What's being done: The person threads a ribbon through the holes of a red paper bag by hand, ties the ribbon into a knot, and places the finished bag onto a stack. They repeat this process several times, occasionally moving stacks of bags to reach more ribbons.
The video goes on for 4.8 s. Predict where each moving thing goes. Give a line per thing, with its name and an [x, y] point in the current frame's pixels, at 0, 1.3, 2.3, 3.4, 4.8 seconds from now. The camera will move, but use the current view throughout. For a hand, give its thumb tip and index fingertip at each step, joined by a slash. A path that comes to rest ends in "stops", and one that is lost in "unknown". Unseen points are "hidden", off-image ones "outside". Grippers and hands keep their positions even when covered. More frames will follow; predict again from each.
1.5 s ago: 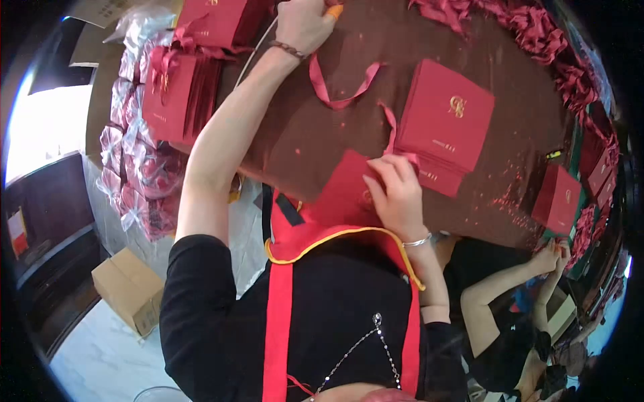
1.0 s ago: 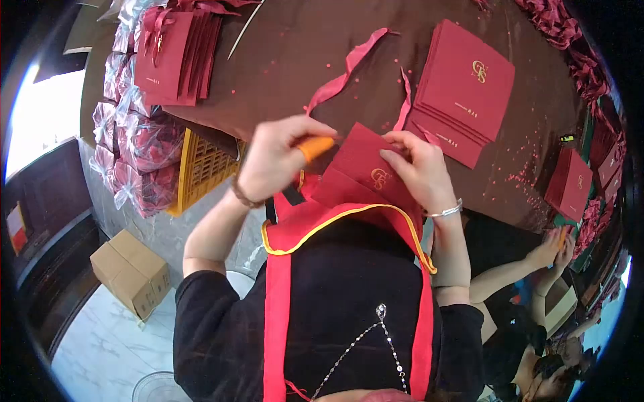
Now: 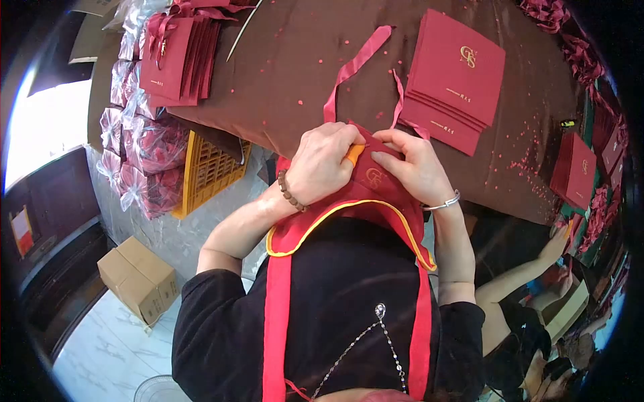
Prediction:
red paper bag with gold logo: [368, 173] [351, 179] [352, 183] [362, 180] [380, 188]
red satin ribbon: [344, 74] [360, 79] [351, 82] [308, 111] [385, 179]
left hand: [355, 148]/[358, 141] [352, 148]/[358, 143] [364, 142]/[361, 139] [333, 61]/[346, 46] [383, 189]/[390, 181]
right hand: [376, 155]/[375, 137] [365, 167]/[370, 154] [367, 174]/[372, 158] [394, 177]/[403, 159] [408, 186]/[403, 177]

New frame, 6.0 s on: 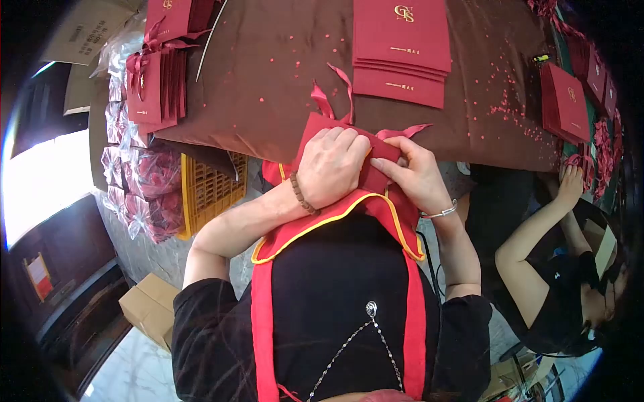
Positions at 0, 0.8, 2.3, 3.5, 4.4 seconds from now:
red paper bag with gold logo: [360, 167] [362, 174] [332, 176] stops
red satin ribbon: hidden [365, 151] [325, 184] [319, 185] [328, 177]
left hand: [358, 158]/[357, 154] [362, 153]/[367, 142] [359, 148]/[350, 143] [338, 152]/[335, 156] [361, 134]/[359, 138]
right hand: [378, 162]/[379, 148] [379, 162]/[379, 149] [365, 176]/[369, 159] [344, 182]/[360, 160] [358, 171]/[368, 162]

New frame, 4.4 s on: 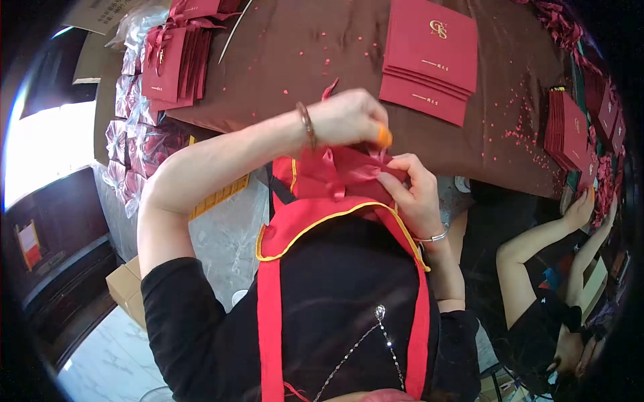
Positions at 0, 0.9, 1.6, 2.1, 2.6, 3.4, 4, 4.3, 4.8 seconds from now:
red paper bag with gold logo: [350, 176] [346, 171] [342, 175] [340, 166] [353, 129] [146, 74] [161, 66] [168, 64] [170, 58]
red satin ribbon: [347, 179] [352, 185] [345, 189] [350, 147] [379, 107] hidden hidden hidden hidden
left hand: [386, 140]/[382, 144] [322, 116]/[325, 101] [380, 117]/[375, 112] [372, 63]/[370, 74] [300, 75]/[298, 52] [121, 96]/[118, 82] [187, 34]/[175, 32] [195, 30]/[180, 32] [158, 38]/[157, 18]
right hand: [378, 176]/[388, 169] [381, 171]/[387, 160] [375, 174]/[380, 162] [365, 178]/[391, 129] [389, 142]/[412, 106] [295, 108]/[297, 82] [327, 108]/[326, 104] [334, 108]/[334, 101] [468, 60]/[469, 53]

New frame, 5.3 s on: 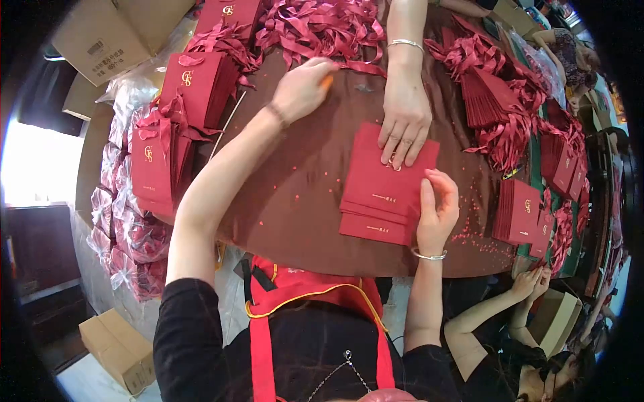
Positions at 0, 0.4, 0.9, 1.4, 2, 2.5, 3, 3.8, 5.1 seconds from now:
red paper bag with gold logo: hidden hidden [440, 165] [440, 165] [434, 160] [418, 153] [412, 148] [368, 214] [351, 232]
red satin ribbon: [354, 66] [360, 89] [294, 125] [295, 166] [258, 178] [254, 180] [257, 181] [251, 189] [257, 201]
left hand: [329, 77]/[337, 66] [348, 94]/[348, 90] [275, 163]/[289, 151] [336, 86]/[329, 81] [346, 179]/[348, 176] [341, 173]/[345, 166] [341, 171]/[345, 162] [329, 191]/[335, 185] [336, 204]/[342, 195]
right hand: [423, 183]/[429, 177] [437, 209]/[446, 198] [426, 198]/[429, 191] [418, 200]/[422, 195] [451, 167]/[470, 155] [446, 191]/[430, 168] [421, 196]/[426, 171] [409, 190]/[417, 177] [365, 205]/[367, 200]

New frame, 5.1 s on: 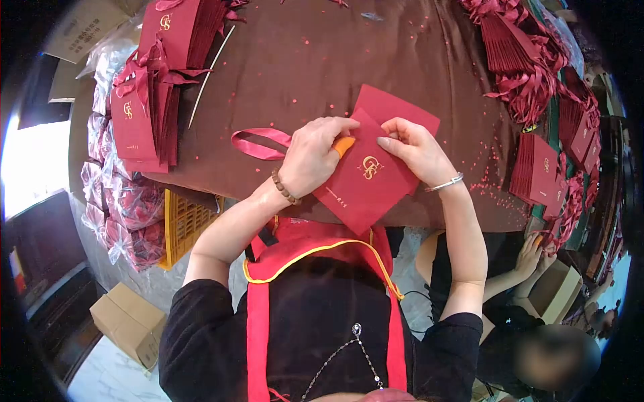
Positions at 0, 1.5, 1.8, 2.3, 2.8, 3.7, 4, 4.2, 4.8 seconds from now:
red paper bag with gold logo: [364, 173] [367, 181] [366, 184] [359, 190] [356, 209] [352, 216] [357, 203] [354, 202] [339, 181]
red satin ribbon: [252, 143] [266, 128] [268, 127] [261, 130] [270, 134] [307, 179] [326, 183] [322, 178] [293, 161]
left hand: [344, 141]/[352, 129] [356, 144]/[360, 141] [354, 155]/[360, 152] [350, 157]/[351, 150] [350, 156]/[354, 150] [363, 144]/[357, 143] [343, 115]/[347, 105] [345, 154]/[349, 147] [331, 121]/[337, 118]
right hand: [379, 142]/[380, 137] [380, 156]/[375, 136] [380, 159]/[377, 142] [376, 163]/[373, 149] [371, 182]/[367, 164] [362, 200]/[359, 189] [370, 175]/[368, 159] [366, 176]/[368, 159] [389, 174]/[397, 161]

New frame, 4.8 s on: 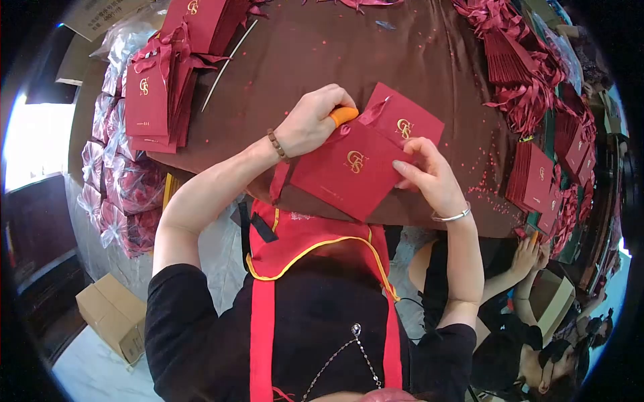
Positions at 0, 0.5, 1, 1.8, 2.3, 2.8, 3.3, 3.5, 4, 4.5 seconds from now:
red paper bag with gold logo: [348, 169] [361, 156] [361, 156] [353, 161] [351, 163] [350, 161] [345, 156] [347, 154] [353, 150] [346, 174]
red satin ribbon: [302, 153] [319, 130] [320, 138] [358, 125] [339, 120] [341, 119] [331, 124] [330, 128] [354, 117] [337, 186]
left hand: [344, 113]/[350, 111] [269, 192]/[299, 184] [261, 195]/[277, 186] [358, 147]/[377, 134] [358, 149]/[366, 141] [363, 152]/[366, 150] [368, 150]/[373, 147] [373, 152]/[377, 150] [374, 157]/[387, 148] [373, 149]/[370, 146]
right hand: [395, 167]/[403, 156] [406, 148]/[408, 141] [399, 158]/[408, 143] [382, 152]/[387, 138] [382, 154]/[386, 141] [385, 155]/[386, 147] [390, 157]/[394, 148] [393, 159]/[396, 153] [399, 161]/[403, 151] [389, 171]/[390, 160]

